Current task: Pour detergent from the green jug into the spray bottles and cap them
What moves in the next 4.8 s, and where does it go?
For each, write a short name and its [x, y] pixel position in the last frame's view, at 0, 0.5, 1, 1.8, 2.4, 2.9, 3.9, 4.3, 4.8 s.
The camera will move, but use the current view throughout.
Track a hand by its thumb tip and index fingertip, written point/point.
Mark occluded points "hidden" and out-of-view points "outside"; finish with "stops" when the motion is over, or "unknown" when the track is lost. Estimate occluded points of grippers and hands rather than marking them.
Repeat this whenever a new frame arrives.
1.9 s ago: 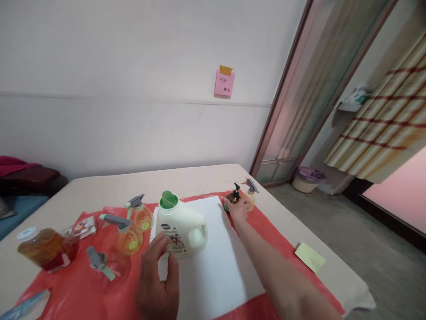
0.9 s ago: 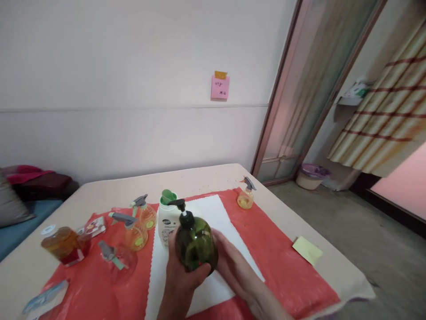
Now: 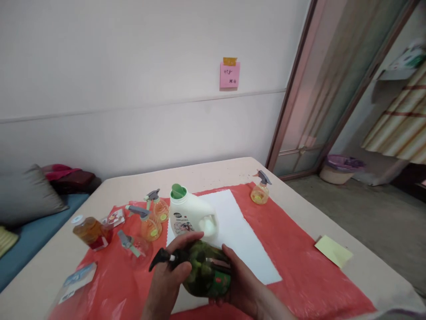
dark green bottle: [207, 270] [207, 276] [197, 265] [200, 272] [197, 272] [198, 266] [204, 259] [205, 259] [209, 253]
black pump head with tube: [166, 258] [166, 258] [155, 247] [158, 250] [156, 253] [155, 253] [167, 244] [171, 241] [161, 235]
left hand: [190, 257]/[196, 236] [192, 252]/[194, 250] [178, 238]/[180, 239] [181, 241]/[184, 243] stops
right hand: [219, 243]/[197, 260] [218, 244]/[197, 266] [222, 248]/[200, 244] [218, 248]/[193, 259] [221, 248]/[194, 255] [221, 260]/[203, 242] [223, 260]/[206, 241] [223, 259]/[207, 242] [226, 250]/[212, 235]

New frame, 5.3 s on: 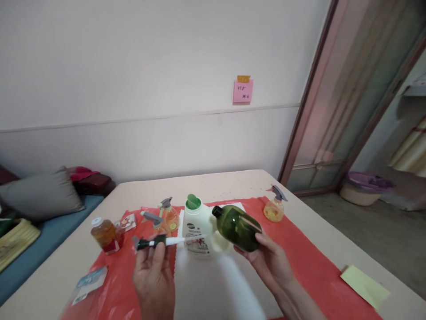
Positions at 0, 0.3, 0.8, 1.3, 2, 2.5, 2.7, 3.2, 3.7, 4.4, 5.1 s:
dark green bottle: [238, 228] [223, 202] [210, 191] [199, 185] [191, 188] [200, 189] [216, 205] [234, 244] [236, 252] [237, 256] [225, 267]
black pump head with tube: [173, 242] [169, 240] [171, 240] [167, 242] [164, 242] [165, 241] [160, 241] [154, 243] [188, 243] [201, 244] [195, 243]
right hand: [254, 231]/[246, 214] [235, 202]/[230, 191] [214, 188]/[216, 173] [201, 189]/[200, 166] [200, 195]/[184, 172] [206, 196]/[198, 170] [227, 203]/[227, 192] [249, 239]/[241, 231] [251, 249]/[239, 235] [253, 261]/[242, 238] [237, 253]/[219, 254]

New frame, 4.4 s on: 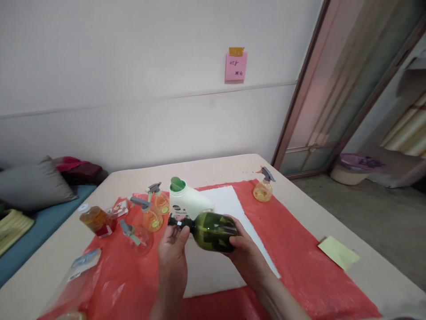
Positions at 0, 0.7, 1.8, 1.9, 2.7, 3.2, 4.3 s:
dark green bottle: [215, 232] [205, 242] [205, 246] [208, 252] [162, 240] hidden [158, 237]
black pump head with tube: [182, 223] [176, 223] [174, 223] [178, 226] [155, 226] hidden [147, 226]
left hand: [187, 224]/[183, 216] [175, 225]/[168, 209] [183, 229]/[184, 220] [187, 236]/[190, 225] [163, 228]/[158, 225] unknown
right hand: [231, 236]/[223, 217] [219, 230]/[203, 232] [220, 230]/[200, 246] [219, 232]/[199, 262] [225, 223]/[221, 231] [264, 205]/[260, 209] [250, 198]/[263, 190]

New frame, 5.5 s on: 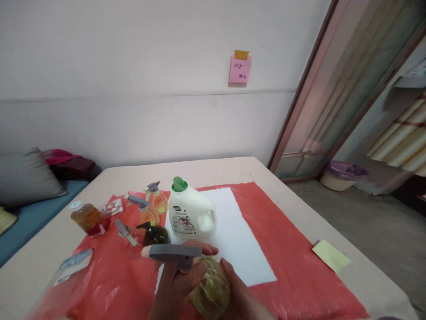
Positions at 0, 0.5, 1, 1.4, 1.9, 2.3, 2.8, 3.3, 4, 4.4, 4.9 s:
clear yellow spray bottle: [209, 287] [203, 269] [202, 266] [212, 250] [210, 192] [200, 174] [187, 167] [179, 166] [219, 229] [212, 236] [208, 247]
gray spray trigger head with tube: [174, 255] [155, 252] [152, 252] [104, 260] [99, 247] [99, 244] [92, 247] [90, 247] [102, 252] [135, 242] [158, 241]
left hand: [202, 259]/[207, 253] [188, 241]/[188, 238] [185, 245]/[185, 242] [122, 232]/[146, 231] [123, 224]/[144, 225] [131, 220]/[147, 224] [128, 222]/[144, 224] [127, 222]/[143, 224] [118, 229]/[143, 225] [152, 225]/[172, 223] [177, 226]/[189, 222]
right hand: [220, 258]/[192, 262] [210, 312]/[211, 242] [221, 288]/[208, 243] [226, 246]/[213, 235] [222, 191]/[221, 183] [202, 178]/[203, 157] [186, 176]/[186, 149] [177, 171]/[171, 148] [233, 223]/[226, 215] [228, 233]/[222, 222] [218, 266]/[226, 230]

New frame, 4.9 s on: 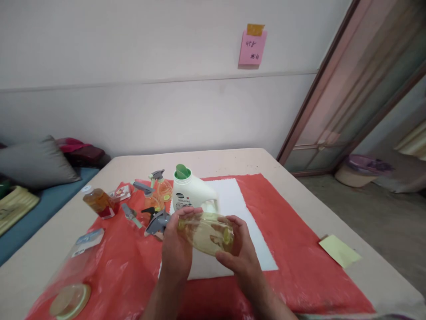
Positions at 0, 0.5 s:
left hand: [178, 211]/[190, 209] [186, 216]/[194, 214]
right hand: [217, 251]/[228, 218] [217, 243]/[215, 231]

